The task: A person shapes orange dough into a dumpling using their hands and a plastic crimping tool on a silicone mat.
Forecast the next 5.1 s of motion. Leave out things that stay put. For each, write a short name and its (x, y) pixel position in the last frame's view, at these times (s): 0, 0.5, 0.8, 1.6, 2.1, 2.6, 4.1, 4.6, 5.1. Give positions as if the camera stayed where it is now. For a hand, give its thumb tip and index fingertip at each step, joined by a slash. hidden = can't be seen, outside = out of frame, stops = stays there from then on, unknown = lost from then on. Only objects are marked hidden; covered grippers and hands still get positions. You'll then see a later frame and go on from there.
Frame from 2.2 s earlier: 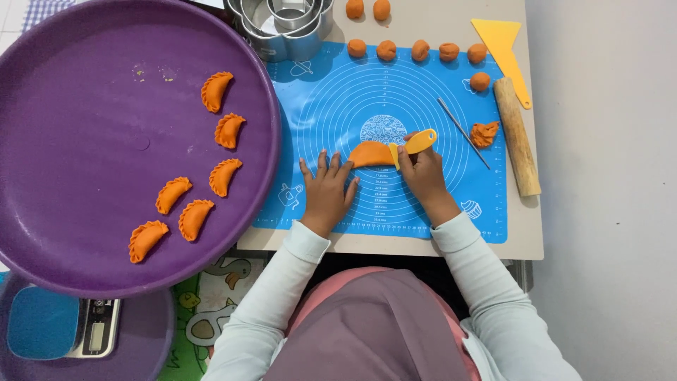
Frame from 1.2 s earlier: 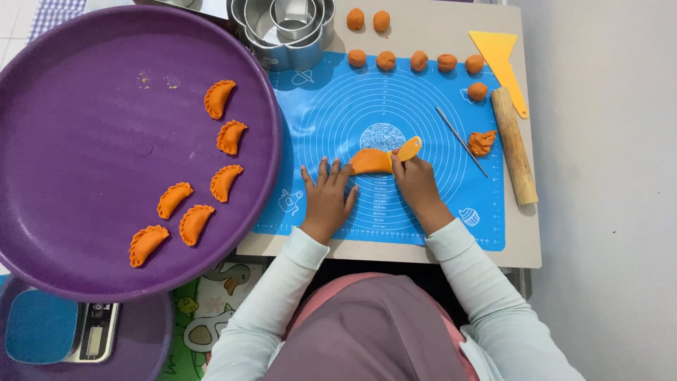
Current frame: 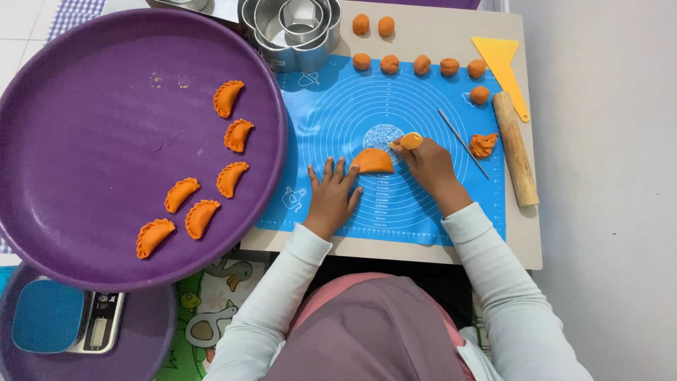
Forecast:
small yellow plastic scraper: (407, 142) (415, 135) (417, 134) (399, 143) (391, 143) (390, 138) (382, 139) (381, 141) (376, 147)
right hand: (397, 145)/(397, 144) (405, 137)/(402, 136) (407, 134)/(403, 136) (386, 145)/(389, 143) (382, 147)/(386, 150) (382, 144)/(385, 146) (377, 143)/(377, 145) (377, 146)/(376, 145) (375, 146)/(375, 154)

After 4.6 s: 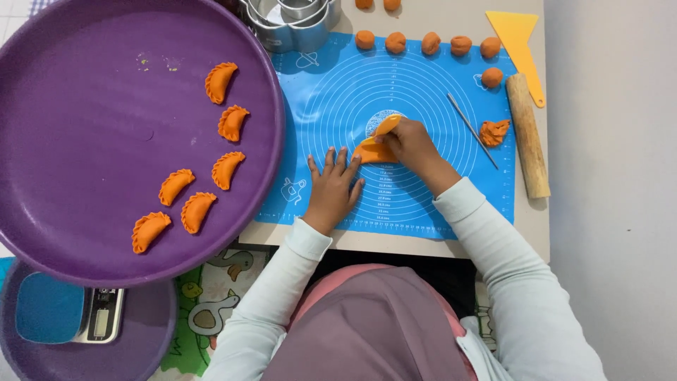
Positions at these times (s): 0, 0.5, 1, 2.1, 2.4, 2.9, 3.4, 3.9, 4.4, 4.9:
small yellow plastic scraper: (384, 129) (379, 135) (376, 134) (374, 117) (365, 117) (370, 131) (369, 135) (357, 126) (366, 125) (410, 120)
left hand: (362, 180)/(360, 156) (363, 180)/(361, 156) (363, 180)/(361, 156) (362, 180)/(360, 156) (363, 179)/(360, 156) (362, 180)/(360, 156) (363, 179)/(353, 154) (362, 179)/(353, 155) (353, 169)/(354, 154) (356, 152)/(366, 132)
right hand: (380, 134)/(379, 134) (378, 134)/(377, 144) (376, 131)/(374, 139) (367, 125)/(369, 128) (357, 128)/(357, 131) (370, 133)/(371, 140) (368, 136)/(369, 143) (363, 133)/(363, 136) (353, 138)/(355, 114) (391, 124)/(402, 105)

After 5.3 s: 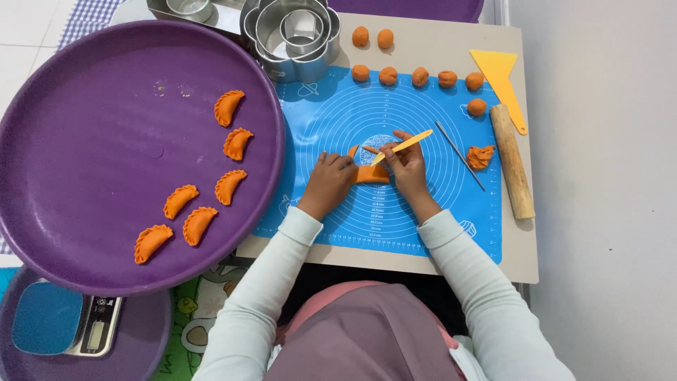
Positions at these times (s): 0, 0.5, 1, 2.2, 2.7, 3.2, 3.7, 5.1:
small yellow plastic scraper: (403, 145) (401, 146) (399, 146) (396, 147) (396, 148) (396, 148) (380, 141) (428, 129)
left hand: (351, 176)/(357, 168) (346, 177)/(349, 174) (346, 177)/(345, 175) (345, 179)/(346, 179) (344, 184)/(347, 181) (346, 184)/(347, 181) (345, 185)/(348, 177) (345, 173)/(343, 171)
right hand: (385, 149)/(395, 132) (383, 151)/(392, 133) (383, 151)/(391, 133) (381, 151)/(389, 134) (380, 151)/(388, 135) (380, 152)/(387, 135) (363, 151)/(377, 123) (423, 147)/(437, 120)

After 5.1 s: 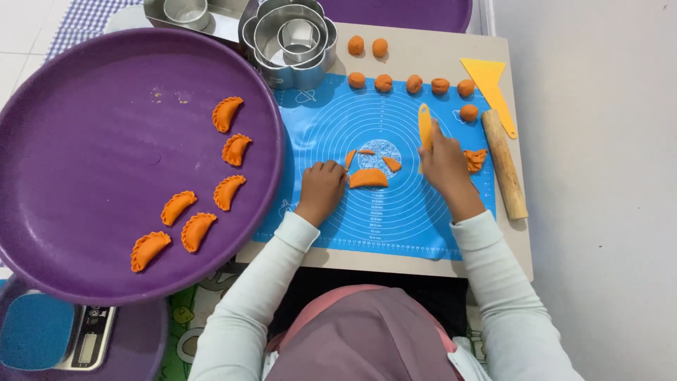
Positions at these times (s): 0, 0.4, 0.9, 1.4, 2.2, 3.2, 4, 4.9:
small yellow plastic scraper: (425, 132) (421, 147) (430, 157) stops
left hand: (343, 177)/(341, 175) (345, 167)/(353, 148) (354, 161)/(356, 158) (353, 160)/(352, 154) (346, 165)/(346, 162) (336, 154)/(336, 146) (344, 159)/(346, 153) (344, 159)/(345, 154)
right hand: (420, 150)/(433, 124) (425, 160)/(428, 137) (393, 163)/(386, 159) (372, 151)/(365, 144) (352, 165)/(344, 155) (378, 140)/(366, 140) (524, 132)/(510, 140) (505, 141)/(493, 144)

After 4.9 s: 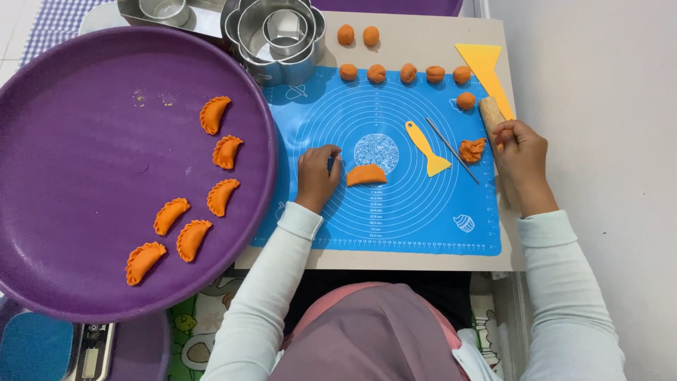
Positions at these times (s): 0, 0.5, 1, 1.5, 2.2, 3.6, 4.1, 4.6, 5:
folded orange dough dumpling: (366, 175) (366, 175) (366, 175) (366, 175) (361, 176) (377, 159) (378, 172) (379, 180) (379, 177)
left hand: (337, 156)/(339, 151) (346, 171)/(346, 160) (354, 191)/(344, 164) (353, 191)/(348, 170) (353, 191)/(348, 169) (376, 174)/(365, 150) (393, 179)/(391, 179) (390, 185)/(386, 171) (388, 186)/(385, 172)
right hand: (503, 131)/(491, 135) (496, 140)/(486, 126) (478, 122)/(484, 113) (463, 151)/(463, 143) (364, 192)/(356, 172) (373, 159)/(376, 147) (376, 155)/(373, 152) (378, 162)/(378, 167) (381, 164)/(383, 167)

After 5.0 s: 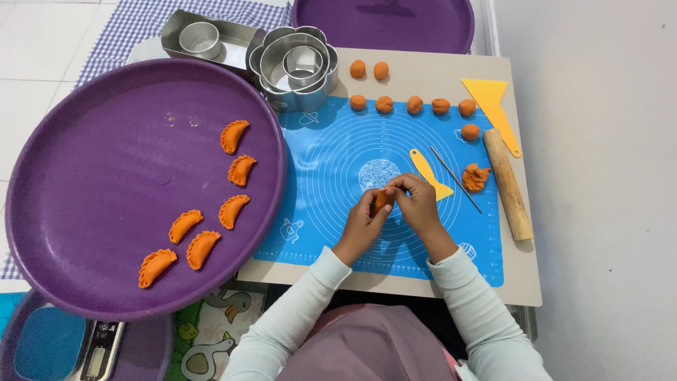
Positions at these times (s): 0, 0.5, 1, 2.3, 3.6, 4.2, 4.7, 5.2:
left hand: (388, 206)/(386, 194) (388, 205)/(385, 191) (383, 207)/(380, 189) (388, 211)/(381, 195) (392, 218)/(385, 201) (390, 216)/(380, 198) (393, 217)/(384, 200) (390, 216)/(369, 188)
right hand: (383, 186)/(385, 189) (385, 188)/(387, 188) (386, 197)/(390, 184) (388, 200)/(390, 203) (399, 196)/(395, 204) (397, 199)/(394, 188) (393, 195)/(392, 202) (390, 196)/(393, 200)

